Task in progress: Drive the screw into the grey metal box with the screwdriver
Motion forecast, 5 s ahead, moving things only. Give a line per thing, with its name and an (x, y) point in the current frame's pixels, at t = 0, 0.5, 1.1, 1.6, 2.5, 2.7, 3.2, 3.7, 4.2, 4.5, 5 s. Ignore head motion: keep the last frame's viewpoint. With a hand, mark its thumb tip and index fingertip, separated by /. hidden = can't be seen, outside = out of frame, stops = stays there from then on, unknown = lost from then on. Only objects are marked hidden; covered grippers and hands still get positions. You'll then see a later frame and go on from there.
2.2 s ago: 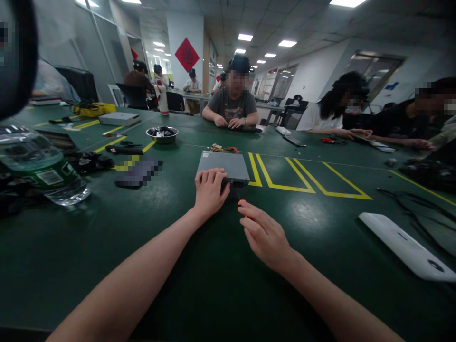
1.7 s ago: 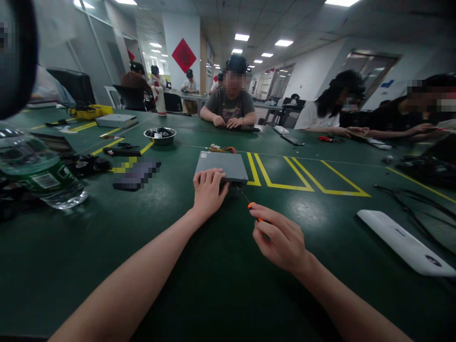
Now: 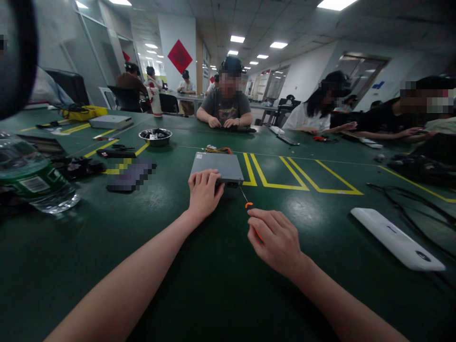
right hand: (252, 226)/(248, 222) (257, 223)/(251, 217) (257, 221)/(253, 214) (256, 222)/(250, 214) (258, 221)/(251, 215) (257, 221)/(253, 215) (257, 221)/(250, 216) (257, 222)/(251, 213) (258, 220)/(255, 215) (259, 218)/(259, 210) (259, 220)/(255, 215)

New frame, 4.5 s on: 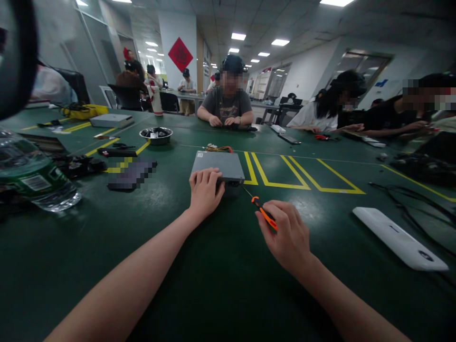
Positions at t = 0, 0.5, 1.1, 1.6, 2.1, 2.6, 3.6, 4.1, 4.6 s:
orange and black screwdriver: (259, 205) (256, 206) (253, 207) (242, 207) (237, 206) stops
right hand: (260, 217)/(260, 209) (261, 219)/(256, 214) (257, 221)/(251, 219) (246, 223)/(241, 222) (240, 222)/(235, 221) (237, 226)/(229, 223) (238, 226)/(228, 222) (239, 226)/(229, 222) (242, 223)/(233, 216)

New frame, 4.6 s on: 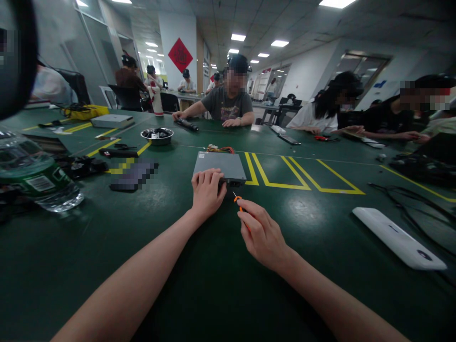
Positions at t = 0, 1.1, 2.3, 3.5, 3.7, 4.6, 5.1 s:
orange and black screwdriver: (239, 204) (239, 204) (244, 202) (245, 201) (245, 201) (265, 204) (261, 203)
right hand: (244, 223)/(236, 216) (244, 222)/(235, 215) (249, 216)/(242, 212) (253, 216)/(244, 213) (250, 216)/(245, 212) (269, 220)/(267, 215) (266, 217)/(261, 213)

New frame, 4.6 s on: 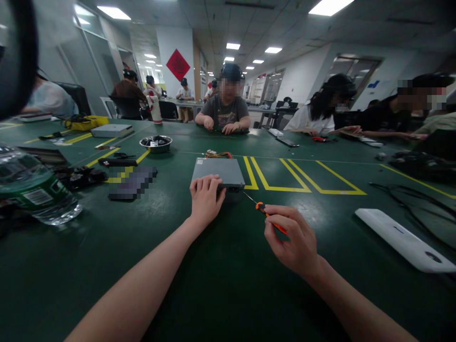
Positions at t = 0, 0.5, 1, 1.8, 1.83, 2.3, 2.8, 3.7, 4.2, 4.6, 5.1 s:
orange and black screwdriver: (264, 210) (261, 209) (253, 213) (257, 209) (257, 211) (258, 208) (260, 210) (260, 208) (261, 209) (259, 211) (259, 213)
right hand: (269, 226)/(266, 221) (266, 223)/(260, 219) (256, 233)/(250, 235) (262, 225)/(254, 219) (262, 224)/(256, 217) (262, 224)/(259, 216) (260, 222)/(264, 215) (264, 221)/(265, 217) (263, 220)/(266, 212) (261, 223)/(264, 214) (260, 226)/(261, 220)

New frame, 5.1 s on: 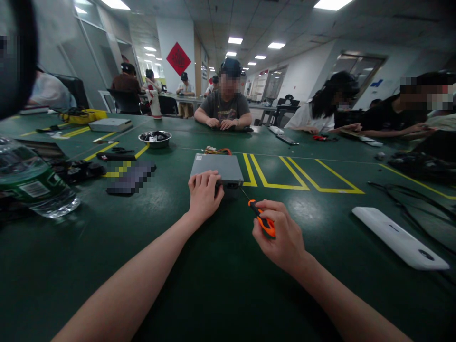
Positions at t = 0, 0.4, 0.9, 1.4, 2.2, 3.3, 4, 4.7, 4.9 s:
right hand: (257, 222)/(258, 215) (260, 218)/(260, 211) (258, 219)/(254, 214) (254, 222)/(251, 217) (250, 226)/(246, 224) (252, 227)/(248, 226) (254, 226)/(250, 225) (255, 222)/(251, 221) (249, 224)/(252, 216)

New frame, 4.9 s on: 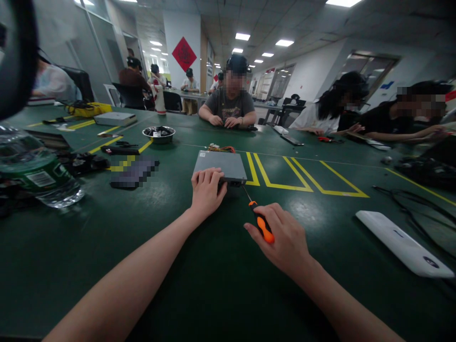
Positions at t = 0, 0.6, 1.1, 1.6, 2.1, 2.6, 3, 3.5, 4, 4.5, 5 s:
orange and black screwdriver: (256, 210) (258, 208) (255, 211) (254, 211) (256, 211) (255, 209) (253, 208) (251, 211) (249, 212) (241, 211) (234, 212)
right hand: (251, 223)/(255, 215) (252, 222)/(259, 211) (251, 226)/(252, 222) (256, 227)/(250, 223) (255, 223)/(258, 213) (258, 226)/(251, 220) (252, 227)/(248, 218) (250, 232)/(244, 230) (251, 237)/(244, 234) (243, 233)/(235, 229) (233, 236)/(225, 231)

